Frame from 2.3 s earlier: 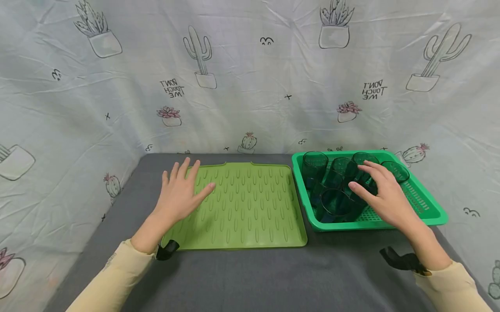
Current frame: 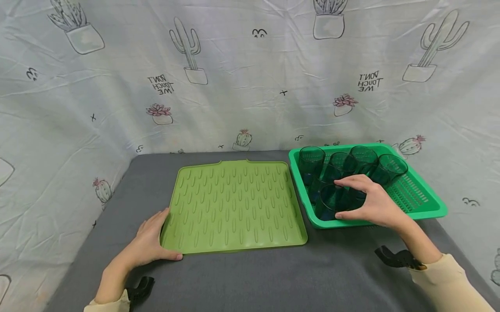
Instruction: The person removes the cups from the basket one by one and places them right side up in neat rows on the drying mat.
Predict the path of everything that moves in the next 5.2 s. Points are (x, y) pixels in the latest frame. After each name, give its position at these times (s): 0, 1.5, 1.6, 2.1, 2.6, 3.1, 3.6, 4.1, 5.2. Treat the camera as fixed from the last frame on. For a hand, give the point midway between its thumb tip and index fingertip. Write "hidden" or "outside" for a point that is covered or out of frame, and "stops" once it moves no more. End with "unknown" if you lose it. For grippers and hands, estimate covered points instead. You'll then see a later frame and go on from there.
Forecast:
dark green translucent cup: (329, 203) (223, 165) (214, 166) (202, 165) (196, 163) stops
left hand: (172, 232) (168, 218) (168, 219) unknown
right hand: (335, 200) (219, 153) (209, 155) (193, 155) (187, 154) (187, 151) (188, 153) (199, 149) (353, 176)

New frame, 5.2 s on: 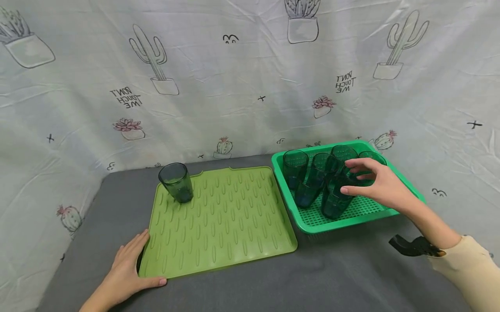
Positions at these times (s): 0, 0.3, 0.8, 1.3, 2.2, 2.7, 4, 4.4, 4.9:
dark green translucent cup: (338, 198) (338, 198) (338, 197) (334, 200) (331, 202) (334, 203) (348, 175) (328, 162) (264, 169)
right hand: (343, 178) (348, 188) (352, 193) (348, 195) (334, 194) (337, 196) (352, 163) (333, 151) (264, 157)

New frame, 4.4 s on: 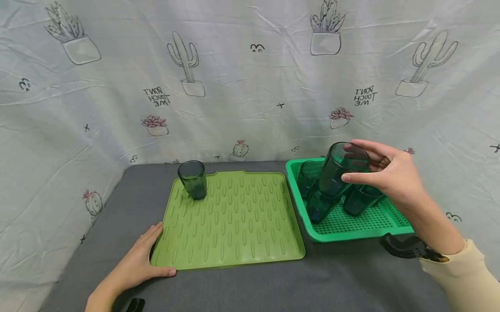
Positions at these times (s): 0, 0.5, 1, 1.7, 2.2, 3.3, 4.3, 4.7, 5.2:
dark green translucent cup: (341, 171) (277, 171) (234, 175) (223, 180) (226, 175) (222, 178) stops
right hand: (347, 160) (278, 160) (232, 162) (218, 172) (222, 167) (217, 170) (231, 160) (254, 168) (322, 181)

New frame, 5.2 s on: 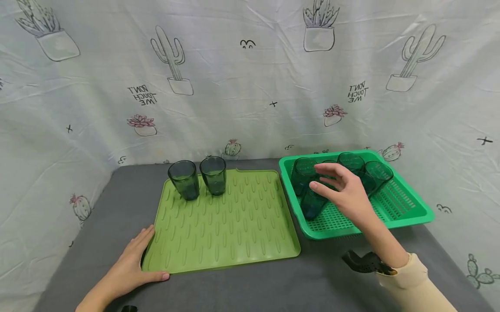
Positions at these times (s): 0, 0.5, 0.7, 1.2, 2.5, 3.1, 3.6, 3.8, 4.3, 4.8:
dark green translucent cup: (314, 202) (314, 202) (314, 202) (316, 201) (316, 200) (316, 197) (315, 184) (315, 183) (310, 184) (294, 176)
right hand: (313, 177) (326, 190) (324, 189) (320, 191) (318, 192) (318, 190) (318, 177) (317, 176) (313, 174) (297, 163)

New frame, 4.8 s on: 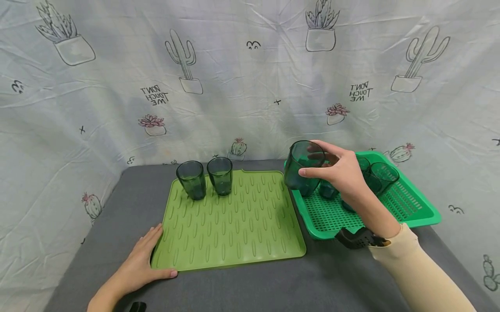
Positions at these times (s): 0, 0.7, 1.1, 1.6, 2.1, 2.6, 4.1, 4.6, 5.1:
dark green translucent cup: (302, 166) (256, 163) (252, 169) (247, 173) (245, 174) (245, 174) (249, 171) stops
right hand: (304, 156) (254, 152) (249, 159) (244, 165) (243, 165) (242, 165) (248, 156) (293, 144) (326, 160)

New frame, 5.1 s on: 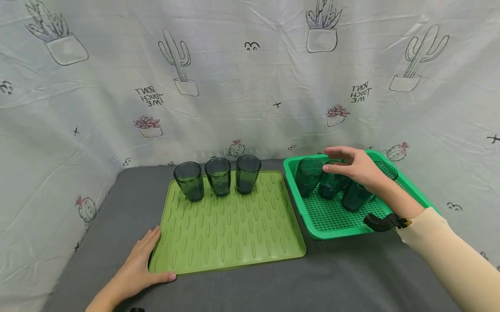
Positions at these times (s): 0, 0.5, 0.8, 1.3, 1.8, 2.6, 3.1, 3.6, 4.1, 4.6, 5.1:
dark green translucent cup: (308, 177) (308, 177) (308, 177) (308, 177) (308, 177) (308, 177) (308, 170) (312, 162) (301, 145) (278, 152) (273, 161)
right hand: (324, 158) (345, 154) (343, 156) (320, 163) (316, 162) (309, 164) (306, 167) (311, 155) (301, 138) (275, 148) (269, 157)

